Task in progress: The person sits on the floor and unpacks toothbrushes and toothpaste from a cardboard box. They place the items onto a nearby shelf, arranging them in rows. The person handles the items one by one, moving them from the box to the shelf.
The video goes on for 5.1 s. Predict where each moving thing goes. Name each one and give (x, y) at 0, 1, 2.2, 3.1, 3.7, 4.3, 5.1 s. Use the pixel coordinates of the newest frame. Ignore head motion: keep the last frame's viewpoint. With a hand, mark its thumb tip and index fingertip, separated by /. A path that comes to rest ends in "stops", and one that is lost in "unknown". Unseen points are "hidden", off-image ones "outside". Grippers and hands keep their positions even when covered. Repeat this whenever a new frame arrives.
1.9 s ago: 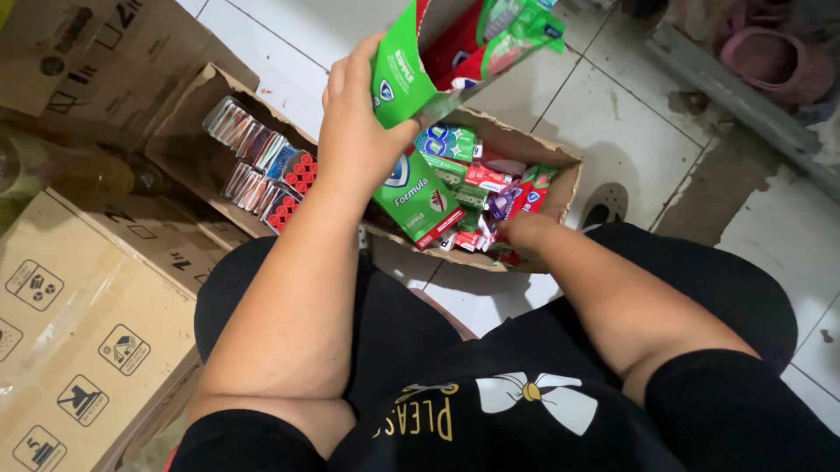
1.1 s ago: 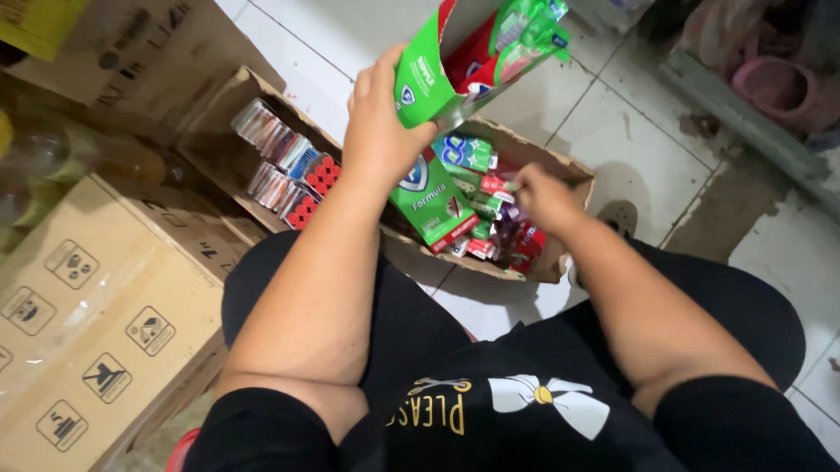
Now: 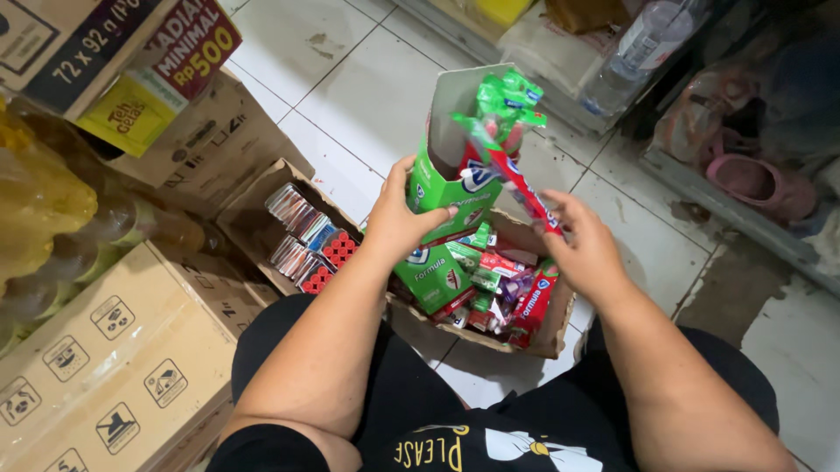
green Formula toothbrush display box: (459, 164) (497, 224) (497, 221) (483, 190) (487, 193) (481, 195) (477, 195)
red and green toothbrush pack: (509, 170) (609, 182) (527, 206) hidden hidden hidden hidden
red and purple toothbrush pack: (517, 291) (517, 291) (517, 291) (517, 291) (517, 291) (532, 281) (653, 175)
left hand: (452, 213)/(417, 158) (471, 267)/(469, 203) (469, 261)/(468, 195) (463, 238)/(451, 174) (463, 239)/(454, 176) (457, 240)/(447, 177) (452, 237)/(442, 174)
right hand: (543, 231)/(544, 210) (550, 209)/(552, 197) (571, 188)/(581, 170) (544, 272)/(544, 262) (553, 267)/(556, 262) (539, 286)/(548, 278) (728, 184)/(735, 174)

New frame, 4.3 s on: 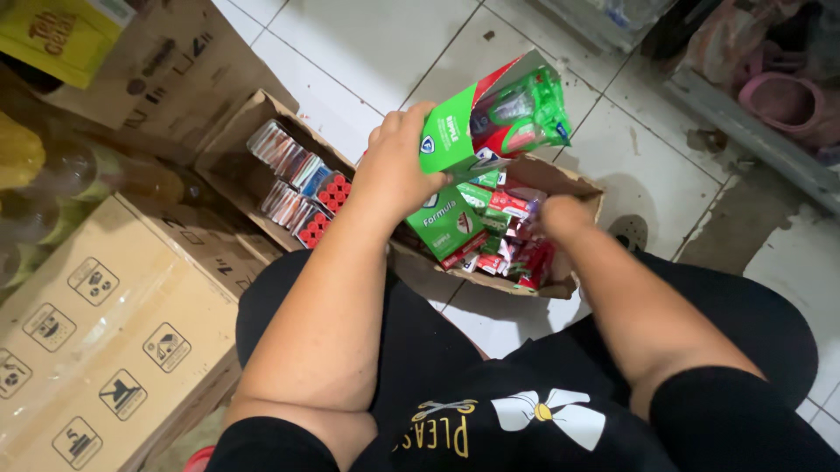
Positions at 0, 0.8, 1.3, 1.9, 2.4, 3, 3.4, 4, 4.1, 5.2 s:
green Formula toothbrush display box: (472, 128) (468, 128) (502, 146) (479, 117) (478, 111) (494, 119) (494, 132) (499, 135) (499, 134) (479, 106)
red and purple toothbrush pack: (530, 226) (723, 74) (752, 73) (554, 86) (541, 89) (557, 105) (547, 84) (572, 38) (567, 42) (536, 50)
red and green toothbrush pack: hidden (563, 231) (563, 231) (563, 231) (551, 237) (802, 236) (710, 1) outside (682, 1) (557, 78)
left hand: (446, 182)/(433, 107) (441, 179)/(426, 105) (468, 194)/(465, 116) (460, 171)/(441, 95) (463, 164)/(441, 87) (470, 171)/(452, 98) (472, 182)/(456, 113) (484, 186)/(466, 114) (482, 184)/(464, 112) (470, 163)/(441, 90)
right hand: (533, 229)/(542, 220) (763, 104)/(772, 91) (620, 133)/(620, 112) (566, 207)/(558, 180) (544, 233)/(546, 227) (668, 139)/(642, 121) (609, 123)/(602, 124) (556, 125)/(558, 119) (547, 133)/(554, 127) (589, 130)/(606, 104)

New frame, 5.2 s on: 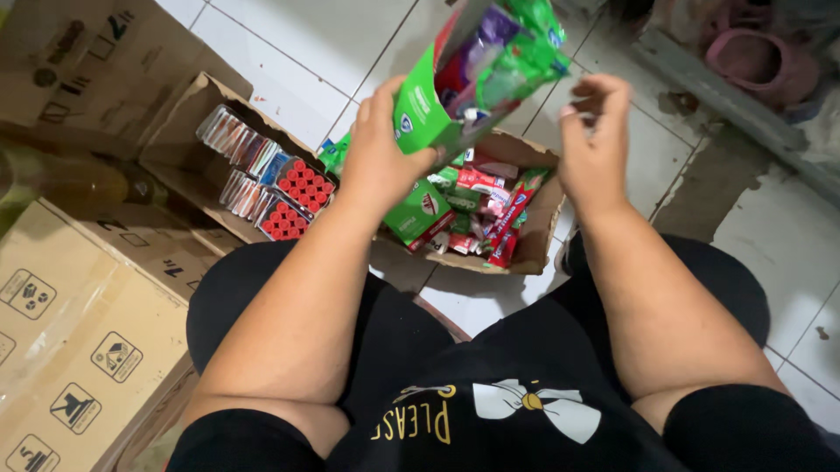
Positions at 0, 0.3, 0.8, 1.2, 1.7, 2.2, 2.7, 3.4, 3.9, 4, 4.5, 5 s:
green Formula toothbrush display box: (444, 94) (412, 79) (404, 84) (407, 84) (416, 73) (429, 114) (434, 112) (460, 125) (458, 121) (459, 116) (406, 89) (408, 88)
red and purple toothbrush pack: (475, 52) hidden hidden hidden (439, 23) (429, 31) (420, 38) (472, 79) (469, 72) (459, 61) (384, 38) (387, 41)
red and green toothbrush pack: (514, 210) (514, 210) (506, 209) (492, 223) (526, 179) (402, 102) (511, 47) (526, 52) (494, 89) (490, 80) hidden hidden
left hand: (437, 155)/(402, 79) (410, 130)/(364, 48) (406, 128)/(357, 48) (406, 124)/(358, 49) (408, 132)/(365, 59) (422, 139)/(375, 87) (430, 157)/(385, 99) (447, 184)/(416, 113) (447, 177)/(415, 107) (451, 172)/(413, 101) (409, 134)/(353, 71) (408, 130)/(354, 70)
right hand: (558, 116)/(575, 88) (508, 234)/(502, 220) (502, 236)/(498, 232) (513, 201)/(514, 190) (640, 118)/(636, 116) (549, 131)/(530, 134) (501, 138)/(508, 107) (511, 122)/(593, 59) (541, 112)/(590, 36) (511, 126)/(558, 45) (513, 235)/(507, 218) (518, 222)/(494, 211)

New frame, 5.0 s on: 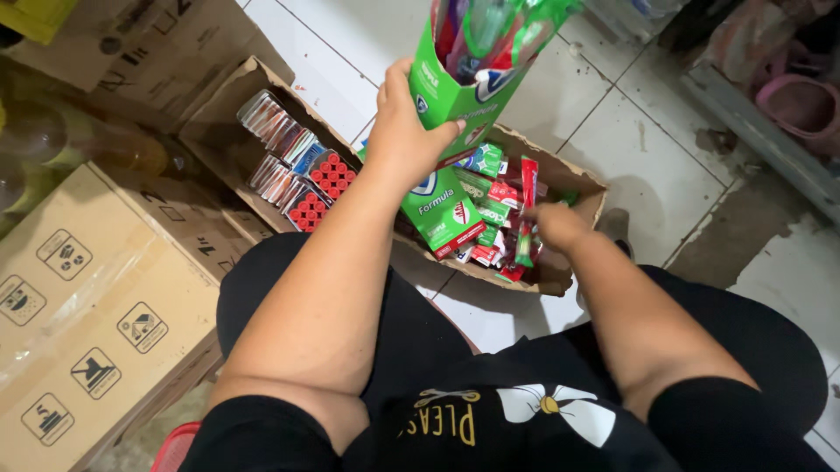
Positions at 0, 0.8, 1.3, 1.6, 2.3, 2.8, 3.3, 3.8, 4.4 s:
green Formula toothbrush display box: (462, 81) (504, 117) (497, 117) (475, 105) (467, 100) (483, 101) (508, 127) stops
red and purple toothbrush pack: (448, 31) (510, 73) (511, 71) hidden hidden hidden (513, 80) (521, 85) (521, 86)
red and green toothbrush pack: (528, 210) (717, 90) (609, 76) hidden hidden hidden hidden hidden hidden
red and green toothbrush pack: hidden (536, 244) (536, 244) (536, 244) (522, 251) (611, 174) (808, 108) (663, 152) (574, 114)
left hand: (456, 124)/(410, 58) (480, 173)/(457, 105) (477, 165)/(453, 99) (467, 149)/(434, 81) (462, 140)/(425, 72) (474, 150)/(439, 85) (483, 178)/(458, 116) (487, 183)/(464, 120) (488, 185)/(465, 121)
right hand: (542, 227)/(518, 214) (648, 97)/(669, 92) (548, 142)/(557, 79) (584, 150)/(589, 116) (512, 278)/(502, 269) (631, 194)/(621, 165) (674, 142)/(670, 136) (562, 152)/(548, 156) (572, 146)/(576, 104)

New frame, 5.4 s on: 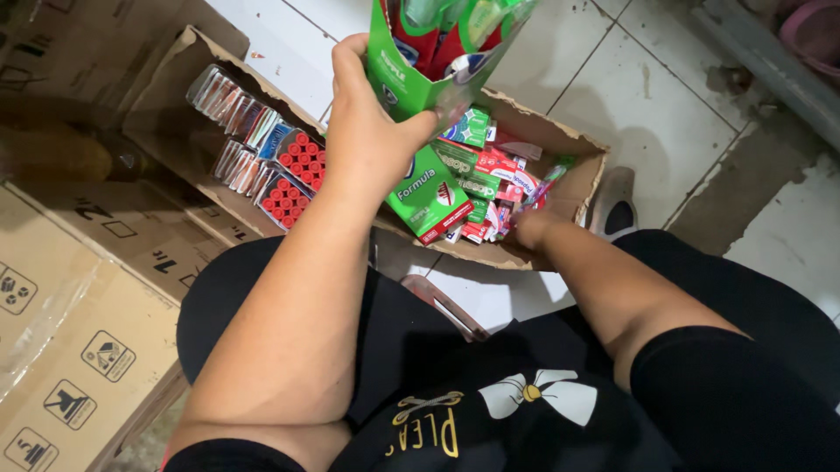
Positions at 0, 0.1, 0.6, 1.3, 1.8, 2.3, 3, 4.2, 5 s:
green Formula toothbrush display box: (428, 63) (427, 60) (407, 27) (507, 121) (487, 120) (498, 116) (492, 116) (416, 89) (451, 65)
red and green toothbrush pack: (535, 199) (534, 194) (508, 208) outside outside (625, 42) (539, 93) (425, 59) (467, 23)
red and green toothbrush pack: (538, 252) (538, 252) (538, 252) (538, 252) (538, 252) (538, 252) (538, 252) (533, 207) (577, 201)
left hand: (432, 115)/(372, 40) (434, 113)/(370, 39) (420, 82)/(345, 17) (498, 179)/(451, 111) (488, 173)/(443, 114) (481, 179)/(445, 111) (482, 170)/(445, 102) (423, 129)/(368, 66) (456, 116)/(395, 49)
right hand: (512, 222)/(512, 222) (515, 211)/(527, 215) (583, 254)/(582, 248) (571, 98)/(578, 63) (509, 137)/(495, 115) (643, 81)/outside (573, 144)/(549, 104) (527, 254)/(519, 233) (609, 169)/(579, 149)

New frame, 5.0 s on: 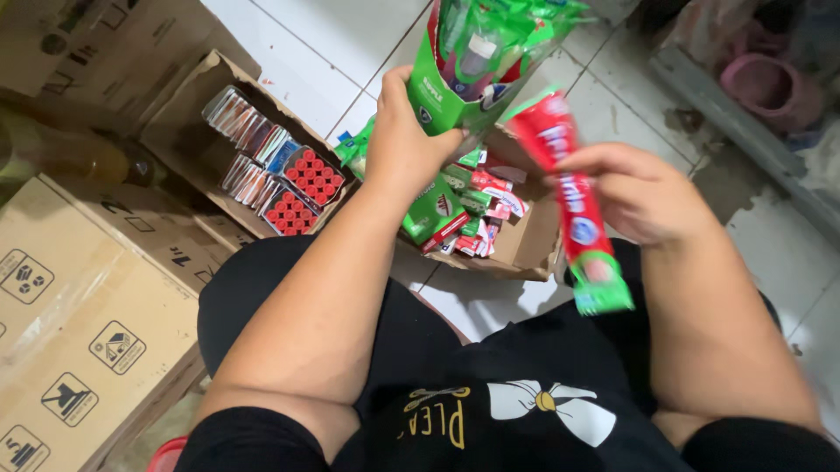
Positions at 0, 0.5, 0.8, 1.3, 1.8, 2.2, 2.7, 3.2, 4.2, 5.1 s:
green Formula toothbrush display box: (462, 89) (489, 143) (491, 142) (498, 138) (492, 167) (450, 139) (450, 150) (424, 104) stops
red and green toothbrush pack: (478, 55) (496, 105) (501, 111) (516, 115) hidden hidden hidden hidden hidden hidden
red and green toothbrush pack: (575, 203) (704, 63) (636, 67) (579, 109) hidden hidden hidden hidden hidden hidden
left hand: (463, 133)/(413, 72) (487, 177)/(446, 123) (490, 184)/(458, 123) (484, 187)/(461, 123) (494, 192)/(456, 151) (454, 152)/(424, 162) (459, 173)/(424, 163) (508, 166)/(515, 98) (478, 81)/(469, 10) unknown
right hand: (596, 183)/(570, 165) (615, 113)/(607, 111) (542, 126)/(546, 114) (590, 111)/(628, 59) (517, 170)/(504, 119) (512, 216)/(494, 170) (503, 223)/(491, 174) (510, 167)/(545, 88) (456, 109)/(478, 20) unknown

